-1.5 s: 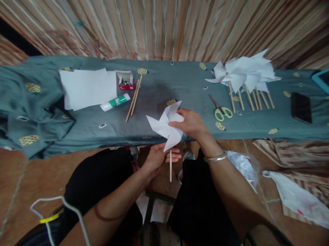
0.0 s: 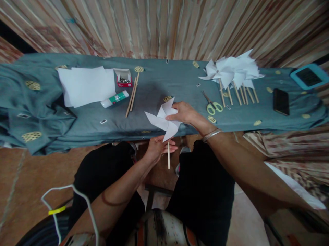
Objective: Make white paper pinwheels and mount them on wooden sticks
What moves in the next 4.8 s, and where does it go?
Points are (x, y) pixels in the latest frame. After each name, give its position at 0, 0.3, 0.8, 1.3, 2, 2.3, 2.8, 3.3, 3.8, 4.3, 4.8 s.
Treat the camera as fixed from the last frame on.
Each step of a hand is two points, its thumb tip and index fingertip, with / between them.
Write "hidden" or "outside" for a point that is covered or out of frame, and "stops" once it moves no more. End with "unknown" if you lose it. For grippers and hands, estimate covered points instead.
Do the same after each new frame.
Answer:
white paper pinwheel on a wooden stick: (166, 119) (166, 119) (165, 120) (167, 117) (170, 119) (172, 118) (176, 122) (171, 131) stops
left hand: (171, 138)/(174, 138) (172, 138)/(174, 138) (173, 137)/(174, 138) (169, 136)/(173, 137) (170, 136)/(173, 137) (173, 138)/(173, 139) (167, 135)/(173, 135) (164, 133)/(167, 144) (166, 133)/(168, 147) (169, 135)/(167, 147) (171, 134)/(169, 147)
right hand: (167, 118)/(170, 115) (166, 118)/(170, 116) (167, 119)/(169, 115) (168, 116)/(170, 116) (171, 119)/(170, 113) (174, 118)/(176, 112) (182, 118)/(184, 117) (195, 127)/(184, 120) (193, 129)/(184, 117) (194, 126)/(184, 116) (192, 127)/(185, 114)

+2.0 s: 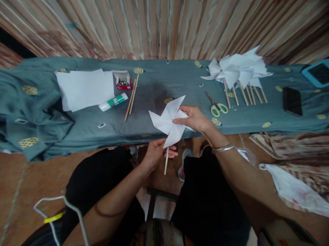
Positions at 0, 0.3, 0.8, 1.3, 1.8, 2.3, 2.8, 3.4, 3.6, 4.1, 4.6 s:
white paper pinwheel on a wooden stick: (172, 122) (173, 122) (177, 126) (171, 136) (172, 137) (172, 138) (173, 136) (175, 131) (172, 137) (172, 138) (174, 133)
left hand: (172, 140)/(175, 142) (175, 142)/(175, 143) (168, 139)/(174, 140) (165, 138)/(168, 149) (167, 138)/(169, 153) (170, 141)/(168, 153) (172, 140)/(171, 153) (171, 143)/(176, 145) (172, 144)/(172, 155) (169, 143)/(169, 154) unknown
right hand: (172, 122)/(171, 115) (175, 122)/(177, 115) (183, 123)/(186, 121) (198, 133)/(186, 127) (196, 135)/(186, 123) (197, 132)/(186, 122) (195, 134)/(186, 120) (188, 127)/(186, 121) (195, 136)/(185, 125) stops

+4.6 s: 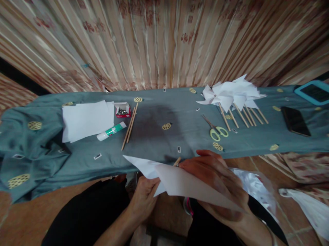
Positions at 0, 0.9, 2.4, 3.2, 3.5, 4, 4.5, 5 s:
white paper pinwheel on a wooden stick: (170, 178) (173, 154) (169, 150) stops
right hand: (195, 180)/(183, 167) (177, 153)/(176, 146) (171, 149)/(176, 141) (171, 148)/(176, 142) (171, 148)/(175, 141) (171, 148)/(175, 140) (172, 147)/(176, 141) (172, 150)/(177, 143)

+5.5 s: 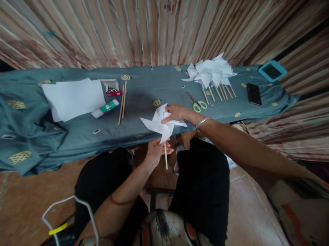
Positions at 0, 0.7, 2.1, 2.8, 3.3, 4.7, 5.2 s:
white paper pinwheel on a wooden stick: (161, 122) (161, 123) (160, 105) (161, 77) (151, 71) (171, 75) (169, 75)
left hand: (169, 139)/(169, 140) (171, 138)/(170, 140) (167, 123)/(165, 127) (167, 97)/(164, 103) (158, 93)/(160, 97) (168, 108)/(167, 107) (165, 107)/(165, 105)
right hand: (162, 123)/(166, 117) (163, 123)/(166, 117) (161, 100)/(160, 104) (176, 92)/(171, 93) (160, 110)/(158, 121) (184, 85)/(188, 72) (179, 86)/(176, 82)

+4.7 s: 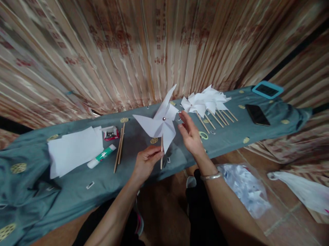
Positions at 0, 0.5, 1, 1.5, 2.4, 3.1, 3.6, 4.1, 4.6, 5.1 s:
white paper pinwheel on a wooden stick: (164, 120) (162, 119) (159, 118) (159, 118) (160, 120) (156, 118) (156, 117) (159, 119) (154, 118) (150, 117)
left hand: (165, 153)/(165, 150) (162, 151)/(162, 148) (157, 149)/(158, 145) (159, 149)/(160, 146) (158, 150)/(158, 146) (158, 151)/(159, 147) (158, 151)/(159, 147) (160, 153)/(161, 148) (157, 151)/(158, 148) (156, 151)/(157, 148)
right hand: (178, 125)/(181, 112) (173, 129)/(171, 122) (167, 131)/(164, 136) (168, 131)/(170, 139) (177, 132)/(174, 135) (165, 133)/(166, 128) (170, 130)/(171, 130) (168, 127)/(169, 122) (160, 137)/(161, 132) (158, 141)/(158, 134)

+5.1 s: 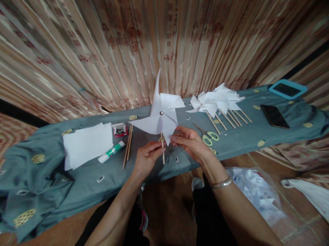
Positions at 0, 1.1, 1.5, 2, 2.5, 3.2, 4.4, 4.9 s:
white paper pinwheel on a wooden stick: (161, 115) (167, 117) (163, 116) (160, 115) (170, 119) (161, 116) stops
left hand: (166, 149)/(166, 146) (169, 152)/(169, 147) (167, 150)/(167, 146) (166, 149)/(166, 148) (171, 154)/(171, 152) (166, 150)/(166, 146) stops
right hand: (169, 139)/(169, 132) (190, 122)/(194, 112) (181, 128)/(185, 120) (165, 147)/(165, 143) (183, 126)/(185, 117) (170, 140)/(170, 131) (177, 136)/(177, 138) (182, 131)/(181, 131)

